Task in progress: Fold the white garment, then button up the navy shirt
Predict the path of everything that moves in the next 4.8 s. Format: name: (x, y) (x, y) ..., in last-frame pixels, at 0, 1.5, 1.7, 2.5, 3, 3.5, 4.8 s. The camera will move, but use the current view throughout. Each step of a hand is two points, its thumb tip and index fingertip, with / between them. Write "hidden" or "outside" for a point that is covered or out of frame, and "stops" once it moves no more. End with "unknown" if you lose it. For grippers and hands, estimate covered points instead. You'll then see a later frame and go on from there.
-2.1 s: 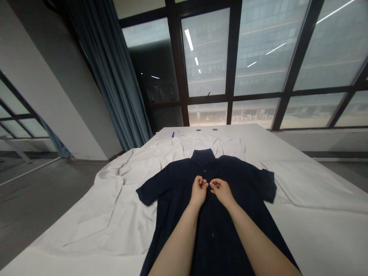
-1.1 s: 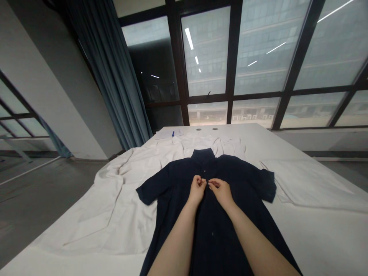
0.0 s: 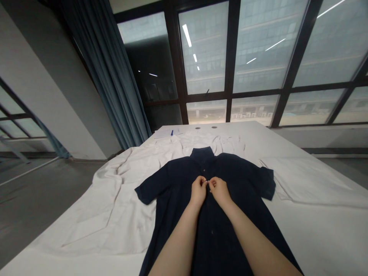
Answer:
navy short-sleeved shirt: (210, 209) (210, 208) (210, 209) (210, 209) (211, 212) (213, 217) (213, 214)
left hand: (206, 182)/(206, 183) (209, 180)/(203, 178) (209, 182)/(204, 178) (203, 179)/(200, 176) (204, 208)/(208, 193) (209, 206)/(210, 205) (209, 204)/(211, 205)
right hand: (211, 181)/(209, 184) (211, 179)/(211, 183) (210, 180)/(210, 183) (214, 180)/(210, 183) (213, 214)/(214, 209) (219, 197)/(221, 205) (219, 206)/(214, 200)

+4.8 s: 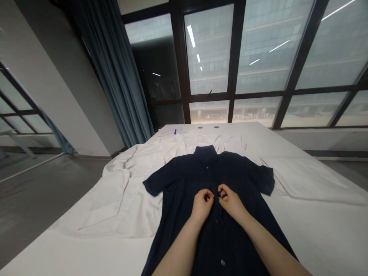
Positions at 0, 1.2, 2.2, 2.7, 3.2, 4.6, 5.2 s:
navy short-sleeved shirt: (216, 206) (214, 207) (215, 206) (215, 207) (214, 210) (216, 221) (217, 220)
left hand: (211, 197)/(214, 198) (212, 193)/(213, 198) (212, 193)/(215, 197) (211, 193)/(213, 195) (213, 219)/(214, 217) (213, 227)/(215, 226) (212, 222)/(215, 224)
right hand: (221, 199)/(217, 194) (216, 198)/(215, 196) (215, 195)/(214, 199) (215, 194)/(216, 197) (222, 210)/(219, 204) (227, 225)/(220, 223) (222, 225)/(216, 224)

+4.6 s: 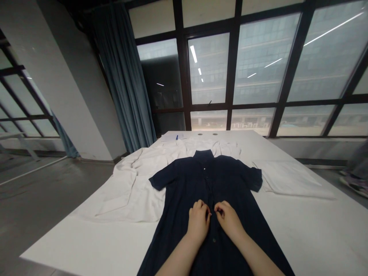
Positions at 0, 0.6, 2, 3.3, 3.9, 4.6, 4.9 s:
right hand: (220, 213)/(214, 211) (215, 213)/(211, 213) (214, 211)/(211, 210) (216, 212)/(212, 210) (215, 210)/(212, 211) (216, 207)/(213, 210) (217, 212)/(220, 218)

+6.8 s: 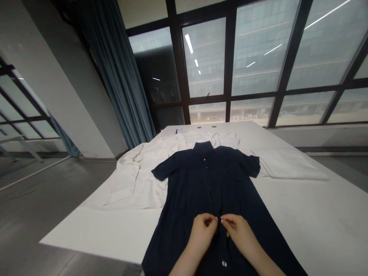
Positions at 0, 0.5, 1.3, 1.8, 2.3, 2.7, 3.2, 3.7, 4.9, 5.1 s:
left hand: (216, 219)/(220, 225) (217, 222)/(219, 226) (216, 223)/(220, 221) (215, 221)/(216, 218) (218, 215)/(208, 215) (217, 214)/(207, 214) (217, 215)/(209, 216) (217, 217)/(210, 215) (216, 219)/(221, 223) (215, 222)/(224, 221)
right hand: (221, 221)/(217, 223) (225, 225)/(222, 220) (228, 226)/(221, 225) (226, 223)/(220, 224) (220, 219)/(218, 221) (219, 218)/(218, 219) (221, 218)/(219, 220) (221, 219)/(220, 221) (225, 221)/(222, 224) (225, 220)/(221, 223)

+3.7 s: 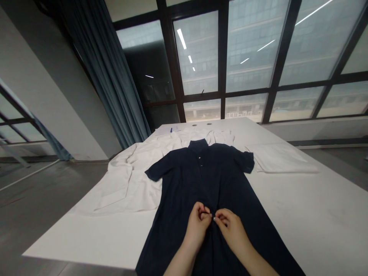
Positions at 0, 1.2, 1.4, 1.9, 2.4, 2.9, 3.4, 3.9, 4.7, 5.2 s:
left hand: (212, 215)/(205, 213) (211, 218)/(217, 221) (210, 220)/(219, 219) (212, 213)/(212, 219) (211, 213)/(213, 219) (211, 210)/(210, 216) (199, 249)/(201, 221) (214, 272)/(216, 263) (167, 202)/(163, 194) (169, 160)/(160, 155)
right hand: (216, 217)/(215, 219) (220, 218)/(217, 222) (220, 218)/(216, 221) (218, 216)/(215, 221) (217, 218)/(214, 220) (213, 215)/(215, 216) (230, 252)/(225, 223) (228, 272)/(225, 264) (249, 207)/(251, 194) (230, 156)/(237, 148)

